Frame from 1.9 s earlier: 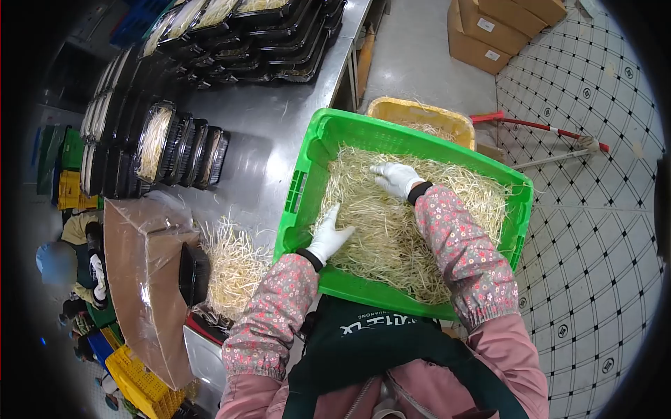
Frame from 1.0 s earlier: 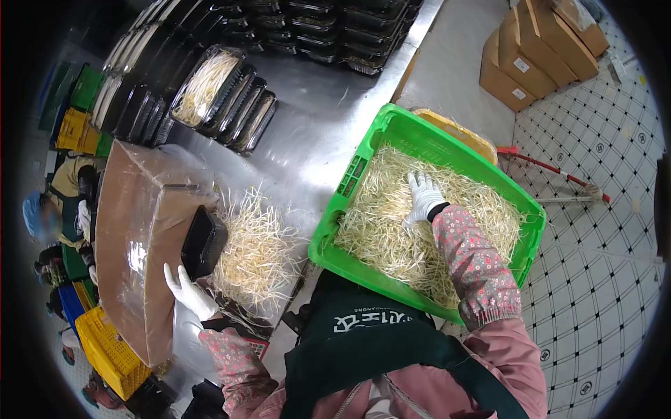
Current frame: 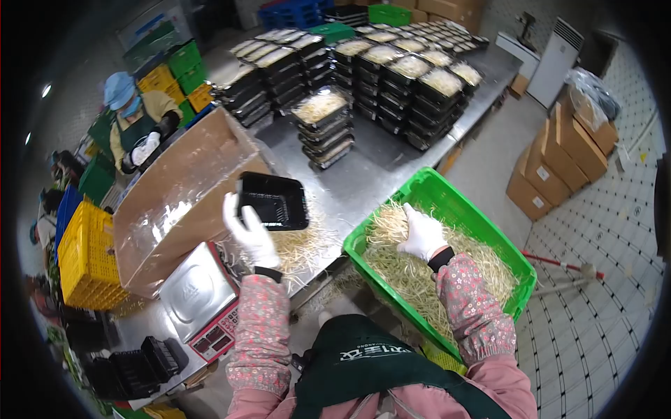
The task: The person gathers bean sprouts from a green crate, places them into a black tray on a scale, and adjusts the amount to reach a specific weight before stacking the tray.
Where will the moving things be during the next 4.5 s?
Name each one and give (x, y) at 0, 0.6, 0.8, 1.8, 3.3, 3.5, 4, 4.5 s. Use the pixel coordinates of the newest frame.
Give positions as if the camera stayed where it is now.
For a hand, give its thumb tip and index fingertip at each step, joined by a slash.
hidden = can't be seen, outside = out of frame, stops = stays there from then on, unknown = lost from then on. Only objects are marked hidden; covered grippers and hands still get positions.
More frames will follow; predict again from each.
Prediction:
black plastic tray: (273, 202) (199, 270) (187, 280) stops
bunch of bean sprouts: (392, 224) (190, 274) (187, 276) (185, 278) stops
left hand: (246, 208)/(232, 196) (188, 284)/(183, 274) (176, 292)/(153, 279) (179, 286)/(168, 272) (192, 295)/(172, 269) (194, 292)/(176, 268) (192, 293)/(172, 273) (190, 291)/(172, 272)
right hand: (401, 245)/(409, 204) (193, 281)/(177, 264) (190, 294)/(176, 280) (208, 220)/(212, 219) (192, 289)/(179, 266) (190, 289)/(180, 266) (197, 292)/(192, 279) (184, 271)/(186, 266)

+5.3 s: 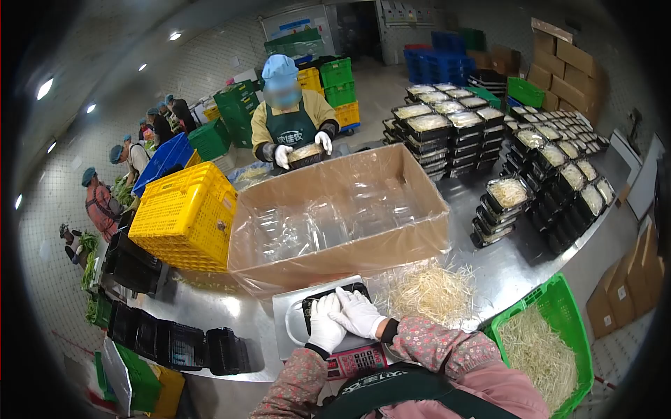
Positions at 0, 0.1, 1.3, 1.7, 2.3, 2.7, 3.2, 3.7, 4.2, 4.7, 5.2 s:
black plastic tray: (335, 309) (335, 309) (335, 309) (335, 309) (338, 312) (337, 312) (409, 313) (513, 184) stops
bunch of bean sprouts: (335, 309) (335, 309) (335, 309) (335, 309) (338, 313) (336, 313) (410, 315) (514, 180) stops
clear plastic lid: hidden hidden (366, 205) (336, 310) (338, 310) (337, 310) (413, 311) (515, 179) stops
left hand: (345, 313)/(338, 295) (347, 311)/(340, 296) (264, 325)/(261, 315) (312, 307)/(309, 300) (308, 305)/(308, 301) (317, 337)/(315, 331) (367, 313)/(362, 296) (384, 295)/(384, 283) (228, 334)/(203, 330) (235, 362)/(232, 359) (228, 363)/(224, 364)
right hand: (333, 312)/(341, 287) (330, 312)/(342, 289) (388, 199)/(387, 194) (355, 295)/(354, 286) (348, 285)/(350, 288) (367, 318)/(377, 313) (419, 296)/(422, 290) (521, 184)/(522, 188) (531, 232)/(530, 232) (487, 280)/(487, 280) (320, 334)/(318, 308)

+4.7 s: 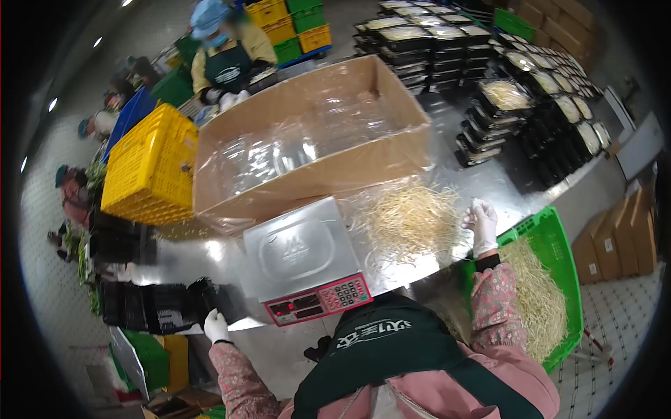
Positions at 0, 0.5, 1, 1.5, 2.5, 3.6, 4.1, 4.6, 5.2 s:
black plastic tray: (206, 301) (199, 302) (267, 243) (274, 235) stops
pile of bean sprouts: (411, 218) (411, 218) (411, 218) (415, 213) (416, 205) (420, 220) (416, 218) (398, 229) (393, 214)
left hand: (219, 312)/(216, 310) (213, 315)/(209, 318) (269, 278)/(265, 274) (395, 268)/(403, 224) (400, 224)/(391, 216) (425, 208)/(416, 203) (411, 226)/(411, 199) (398, 241)/(406, 242) (314, 246)/(286, 235)
right hand: (477, 204)/(476, 203) (291, 270)/(286, 240) (310, 228)/(311, 201) (410, 268)/(402, 228) (445, 200)/(441, 181) (440, 211)/(440, 202) (426, 196)/(422, 179) (411, 235)/(405, 191) (411, 224)/(407, 185)

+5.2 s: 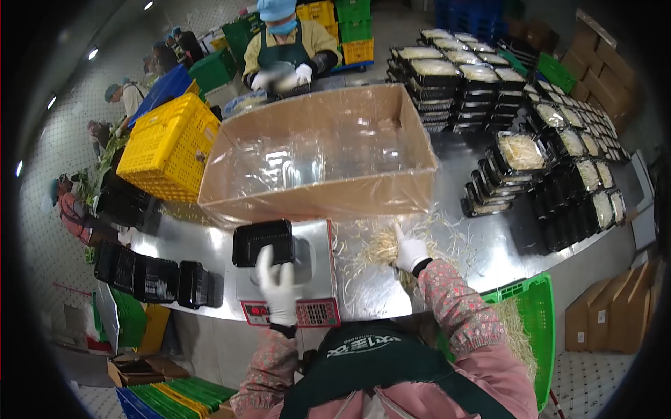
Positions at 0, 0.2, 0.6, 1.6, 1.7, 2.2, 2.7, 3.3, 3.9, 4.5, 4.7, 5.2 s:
black plastic tray: (262, 243) (265, 243) (311, 220) (295, 258) stops
pile of bean sprouts: (384, 248) (382, 242) (379, 242) (293, 258) stops
left hand: (290, 266)/(268, 249) (237, 255)/(216, 255) (299, 222)/(288, 212) (284, 264)/(275, 244) (287, 263)/(278, 243) (286, 263)/(280, 244) (220, 259)/(225, 244) (283, 269)/(278, 249) (232, 266)/(226, 249) (298, 260)/(297, 241) (297, 262)/(293, 240) (265, 271)/(255, 249)
right hand: (395, 263)/(401, 224) (394, 259)/(405, 218) (385, 256)/(398, 229) (297, 276)/(284, 236) (323, 271)/(309, 237) (336, 243)/(342, 237) (404, 240)/(407, 237) (305, 256)/(305, 248) (397, 254)/(398, 237) (322, 254)/(328, 251) (335, 247)/(342, 243) (317, 257)/(315, 234)

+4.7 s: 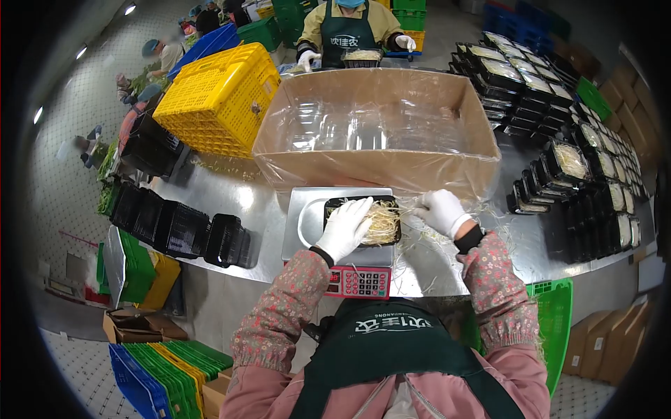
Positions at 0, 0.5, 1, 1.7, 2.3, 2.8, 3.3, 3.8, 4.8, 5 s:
left hand: (368, 224)/(369, 200) (332, 229)/(326, 204) (310, 236)/(306, 215) (295, 230)/(292, 215) (352, 218)/(352, 200) (347, 219)/(355, 203) (315, 205)/(318, 182) (278, 203)/(274, 184) (361, 242)/(346, 195) (369, 243)/(367, 208)
right hand: (415, 212)/(421, 210) (397, 219)/(397, 196) (420, 205)/(422, 201) (390, 197)/(393, 194) (372, 230)/(371, 193) (410, 213)/(413, 212) (468, 233)/(472, 230) (380, 202)/(373, 191) (434, 225)/(438, 196) (367, 218)/(366, 187)

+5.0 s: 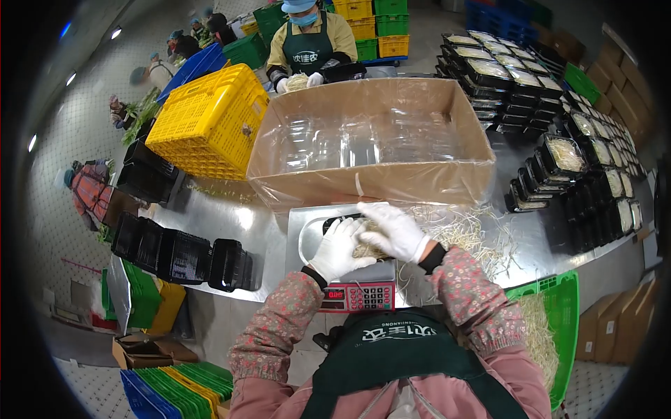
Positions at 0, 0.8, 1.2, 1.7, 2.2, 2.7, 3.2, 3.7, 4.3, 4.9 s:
clear plastic lid: hidden hidden hidden (393, 152) (340, 202) (336, 207) (315, 216) (317, 230) (330, 236) (362, 236)
left hand: (369, 260)/(365, 226) (341, 245)/(334, 213) (327, 243)/(332, 224) (255, 260)/(245, 252) (325, 220)/(319, 195) (314, 224)/(322, 213) (270, 223)/(281, 209) (289, 251)/(279, 233) (310, 265)/(288, 236) (328, 225)/(329, 223)
right hand: (365, 237)/(362, 207) (374, 221)/(380, 197) (388, 148)/(388, 134) (402, 161)/(402, 158) (364, 204)/(367, 191) (350, 256)/(351, 226) (372, 232)/(362, 203) (392, 258)/(401, 238) (434, 237)/(437, 206) (386, 213)/(388, 213)

